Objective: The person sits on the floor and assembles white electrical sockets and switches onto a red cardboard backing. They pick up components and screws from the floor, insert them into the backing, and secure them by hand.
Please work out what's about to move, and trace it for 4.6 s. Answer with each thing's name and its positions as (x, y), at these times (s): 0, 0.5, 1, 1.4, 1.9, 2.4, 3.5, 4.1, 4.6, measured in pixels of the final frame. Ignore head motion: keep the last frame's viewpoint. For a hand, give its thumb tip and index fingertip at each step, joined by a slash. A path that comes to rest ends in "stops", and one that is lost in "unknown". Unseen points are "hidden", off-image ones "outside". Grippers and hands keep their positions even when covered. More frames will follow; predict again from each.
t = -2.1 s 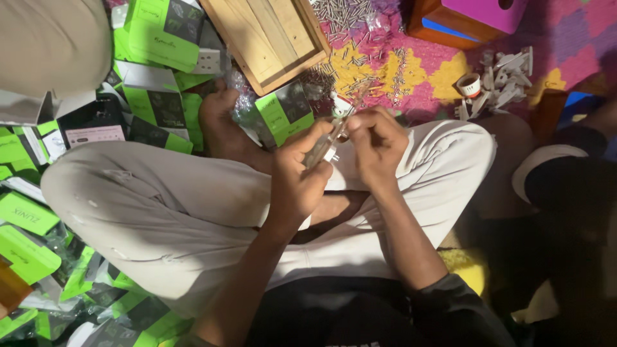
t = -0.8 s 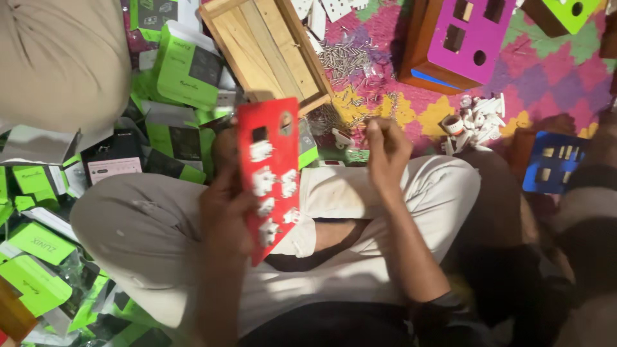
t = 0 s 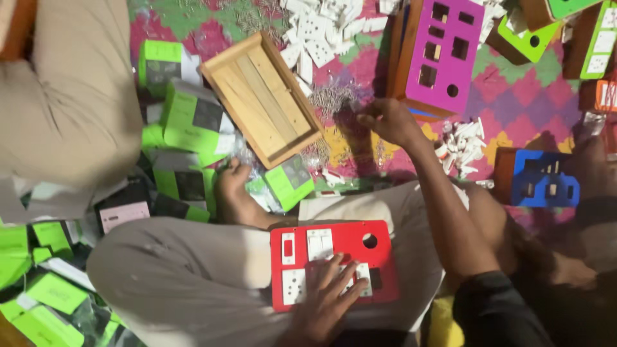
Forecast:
white rectangular switch: hidden (344, 51) (386, 193) (370, 278) (372, 278) stops
left hand: (347, 298)/(361, 281) (352, 282)/(356, 252) (360, 302)/(357, 264) (371, 298)/(367, 259) (369, 292)/(366, 263) (369, 298)/(362, 262) (368, 293)/(363, 264) (363, 307)/(368, 265) (366, 295)/(373, 266)
right hand: (361, 118)/(364, 114) (357, 32)/(354, 18) (389, 190)/(390, 189) (373, 280)/(376, 259) (387, 205)/(396, 205) (329, 135)/(330, 132) (381, 272)/(375, 262) (397, 205)/(395, 202) (369, 160)/(372, 129)

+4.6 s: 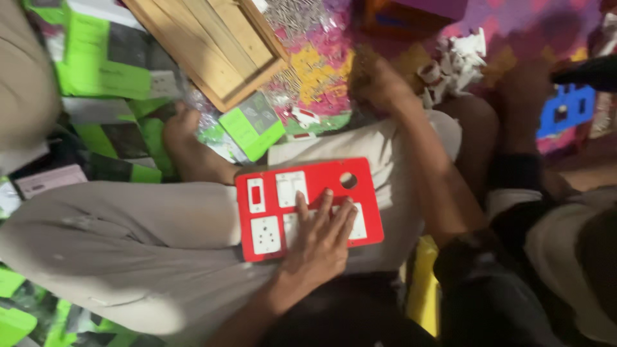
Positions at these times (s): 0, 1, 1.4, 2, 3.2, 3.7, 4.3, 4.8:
red switchboard panel: (309, 209) (284, 177) (295, 187) (294, 183) (295, 187) (287, 178) (276, 181) (276, 182)
white rectangular switch: (359, 221) (262, 141) (274, 155) (272, 151) (278, 161) (315, 191) (332, 181) (332, 181)
left hand: (347, 239)/(353, 209) (240, 179)/(253, 148) (262, 186)/(280, 159) (261, 179)/(278, 161) (281, 198)/(279, 180) (316, 218)/(315, 186) (331, 202)/(319, 182) (327, 204)/(324, 187)
right hand: (347, 89)/(349, 49) (305, 145)/(300, 138) (294, 151)/(290, 145) (286, 155)/(291, 151) (329, 87)/(328, 87) (325, 66)/(324, 65) (355, 181)/(351, 179) (340, 194)/(338, 195)

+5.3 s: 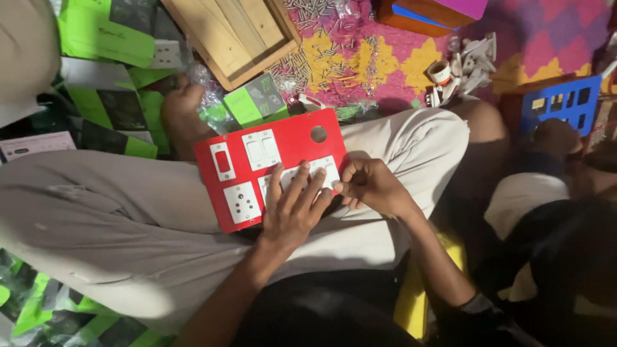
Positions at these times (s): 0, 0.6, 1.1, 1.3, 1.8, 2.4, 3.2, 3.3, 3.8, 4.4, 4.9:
red switchboard panel: (272, 170) (285, 174) (306, 192) (304, 192) (321, 151) (292, 162) (309, 140) (310, 137) (309, 133) (308, 132) (314, 130)
white rectangular switch: (331, 173) (338, 170) (361, 202) (361, 200) (329, 143) (293, 125) hidden hidden hidden hidden hidden
left hand: (323, 196)/(322, 189) (321, 198)/(333, 186) (331, 216)/(353, 199) (329, 209)/(352, 196) (297, 182)/(308, 147) (294, 162)/(275, 132) (321, 169)/(304, 134) (323, 168)/(306, 134) (321, 160)/(306, 130) (319, 162)/(304, 126) (322, 164)/(309, 127)
right hand: (337, 188)/(346, 189) (343, 204)/(344, 184) (370, 214)/(366, 193) (362, 212)/(359, 191) (384, 84)/(387, 76) (356, 87)/(371, 79) (323, 135)/(324, 126) (323, 135)/(324, 126) (319, 131)/(323, 124) (318, 129)/(322, 122) (327, 120)/(328, 116)

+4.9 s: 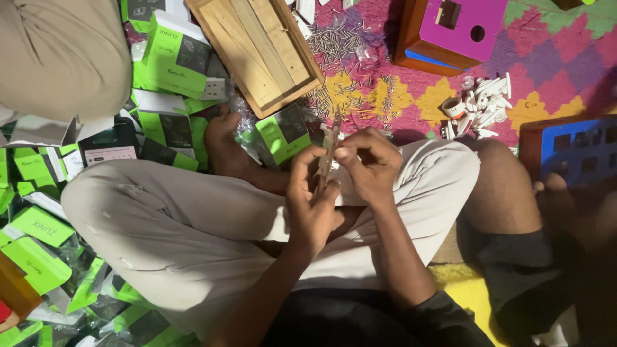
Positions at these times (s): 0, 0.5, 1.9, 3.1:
red switchboard panel: (330, 154) (336, 156) (308, 125) (250, 37)
white rectangular switch: hidden hidden (336, 185) (247, 86)
left hand: (336, 184)/(326, 151) (341, 190)/(331, 155) (316, 201)/(315, 191) (250, 71)/(214, 50)
right hand: (342, 146)/(343, 143) (351, 145)/(353, 150) (383, 126)/(367, 99) (287, 62)/(290, 47)

